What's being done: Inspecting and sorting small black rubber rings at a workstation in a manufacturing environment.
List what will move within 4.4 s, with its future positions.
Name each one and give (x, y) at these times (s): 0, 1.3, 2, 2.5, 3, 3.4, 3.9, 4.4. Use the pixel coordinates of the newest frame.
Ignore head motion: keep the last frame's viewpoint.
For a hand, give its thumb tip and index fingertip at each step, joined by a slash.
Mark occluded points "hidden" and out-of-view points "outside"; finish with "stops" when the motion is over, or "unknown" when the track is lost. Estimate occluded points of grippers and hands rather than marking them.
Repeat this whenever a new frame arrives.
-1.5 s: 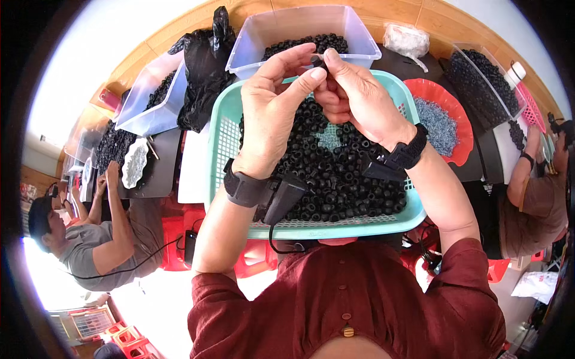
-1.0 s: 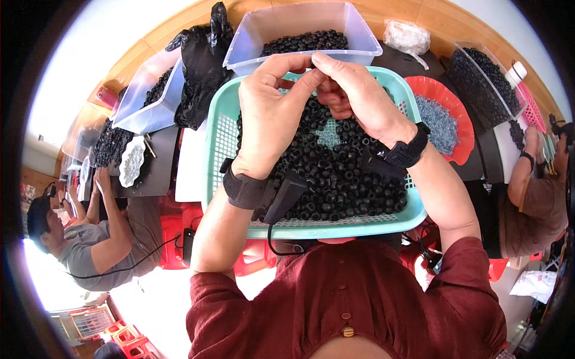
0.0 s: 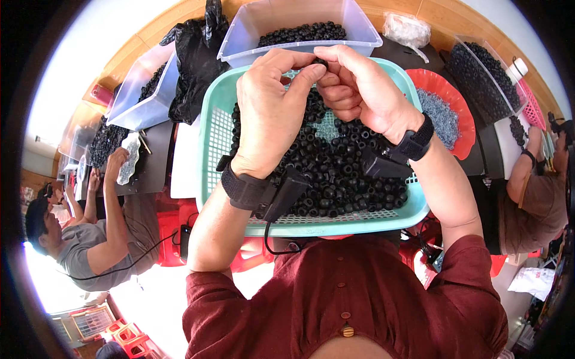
black rounded rubber ring: (320, 65) (321, 79) (304, 56) (314, 58) (315, 59) (318, 53) (317, 53) (316, 58)
left hand: (315, 69)/(312, 65) (319, 79)/(317, 73) (299, 58)/(303, 47) (312, 65)/(310, 52) (304, 62)/(311, 52) (295, 57)/(311, 49) (296, 57)/(312, 49) (298, 58)/(312, 53)
right hand: (322, 47)/(339, 81) (325, 60)/(323, 83) (311, 74)/(307, 46) (319, 70)/(313, 45) (319, 69)/(316, 43) (318, 66)/(313, 36) (315, 68)/(307, 36) (314, 75)/(306, 46)

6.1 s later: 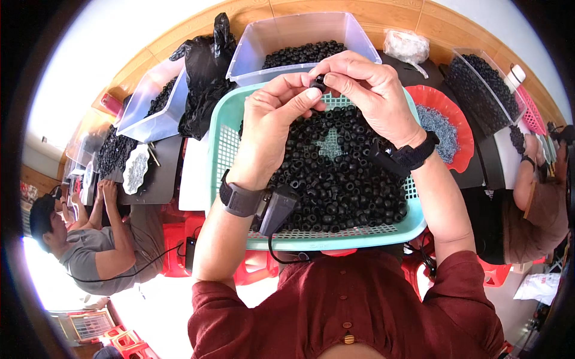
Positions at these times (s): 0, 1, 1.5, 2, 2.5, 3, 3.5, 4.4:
black rounded rubber ring: (317, 86) (317, 82) (318, 84) (315, 81) (351, 196) (346, 267) (348, 265) (346, 66)
small black cap insert: (321, 78) (326, 70) (336, 61) (337, 62) (414, 127) (374, 272) (361, 273) (347, 40)
left hand: (314, 91)/(315, 84) (313, 87)/(319, 74) (317, 94)/(318, 76) (311, 90)/(311, 74) (331, 198)/(353, 181) (340, 269)/(349, 257) (340, 267)/(350, 255) (315, 58)/(352, 67)
right hand: (327, 81)/(318, 75) (336, 71)/(321, 65) (346, 62)/(329, 60) (344, 62)/(328, 58) (432, 127)/(399, 117) (383, 270)/(377, 265) (366, 270)/(365, 266) (365, 39)/(342, 38)

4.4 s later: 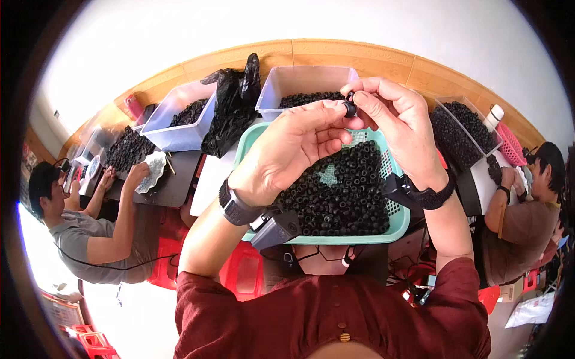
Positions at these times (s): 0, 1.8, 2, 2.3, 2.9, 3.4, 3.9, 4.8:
black rounded rubber ring: (349, 109) (304, 176) (256, 179) (278, 162) (274, 176) (267, 171) (314, 150) (333, 143)
small black cap insert: (350, 96) (304, 164) (253, 168) (272, 154) (269, 165) (263, 158) (314, 138) (333, 133)
left hand: (333, 104)/(351, 111) (289, 171)/(313, 170) (238, 174)/(262, 168) (267, 150)/(276, 164) (258, 171)/(276, 163) (250, 165)/(273, 157) (298, 140)/(322, 140) (326, 135)/(337, 139)
right hand: (359, 96)/(348, 95) (314, 279)/(316, 278) (318, 271)/(316, 268) (271, 177)/(270, 172) (308, 277)/(313, 271) (494, 310)/(508, 264) (503, 240)/(503, 189) (353, 135)/(343, 117)

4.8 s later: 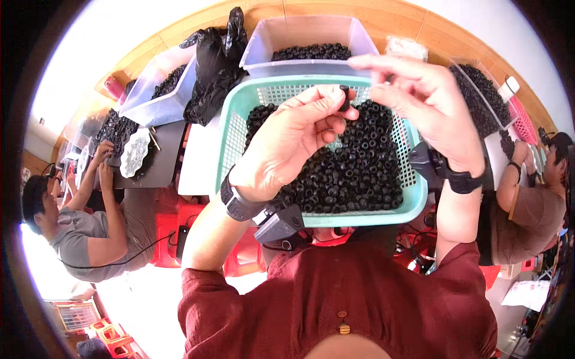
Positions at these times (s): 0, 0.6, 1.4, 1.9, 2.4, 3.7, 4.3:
black rounded rubber ring: (343, 102) (316, 66) (323, 76) (321, 74) (318, 71) (325, 68) (324, 71)
small black cap insert: (344, 90) (329, 53) (326, 66) (323, 66) stops
left hand: (334, 92)/(348, 98) (307, 61)/(321, 59) (313, 73)/(316, 76) (313, 74)/(319, 74) (310, 71)/(316, 69) (312, 65)/(324, 68) (318, 73)/(326, 69)
right hand: (373, 93)/(358, 69) (332, 56)/(320, 51) (332, 68)/(318, 65) (329, 69)/(321, 63) (323, 83)/(316, 54) (323, 82)/(318, 50) (323, 83)/(319, 54)

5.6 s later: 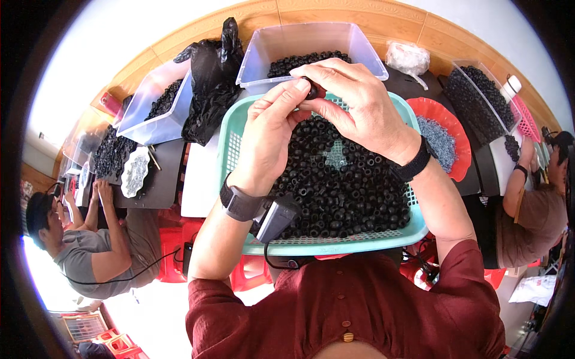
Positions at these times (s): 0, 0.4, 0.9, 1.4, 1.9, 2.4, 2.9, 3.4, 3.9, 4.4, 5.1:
black rounded rubber ring: (309, 90) (305, 83) (329, 93) (326, 105) hidden hidden hidden hidden hidden hidden hidden
small black cap insert: (305, 80) (298, 71) hidden hidden hidden hidden hidden hidden hidden hidden hidden
left hand: (300, 87)/(313, 84) (298, 81)/(303, 71) (326, 101)/(325, 90) (320, 108)/(319, 100) (296, 97)/(300, 91) (289, 99)/(293, 92) (288, 97)/(291, 90) (304, 88)/(307, 81) (304, 96)/(308, 90) (317, 107)/(321, 104) (323, 118)/(325, 124)
right hand: (310, 107)/(302, 71) (323, 54)/(320, 111) (328, 76)/(350, 109) (323, 90)/(344, 117) (312, 85)/(310, 117) (304, 86)/(301, 118) (306, 82)/(295, 112) (336, 57)/(346, 86) (343, 142)/(343, 138) (344, 155)/(346, 152) (330, 117)/(327, 116)

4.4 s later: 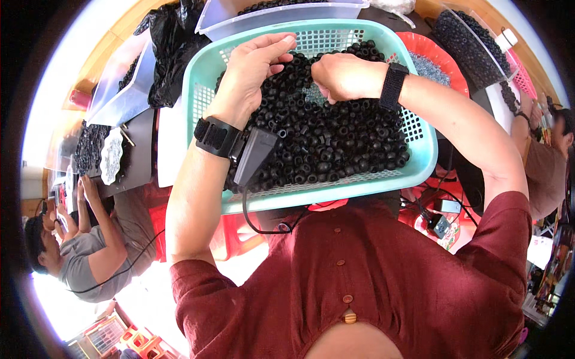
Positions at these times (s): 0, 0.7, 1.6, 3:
left hand: (288, 39)/(293, 38) (296, 51)/(300, 59) (290, 98)/(290, 87) (279, 39)/(293, 29)
right hand: (326, 92)/(328, 88) (304, 48)/(301, 49) (300, 38)/(297, 37) (297, 33)/(288, 26)

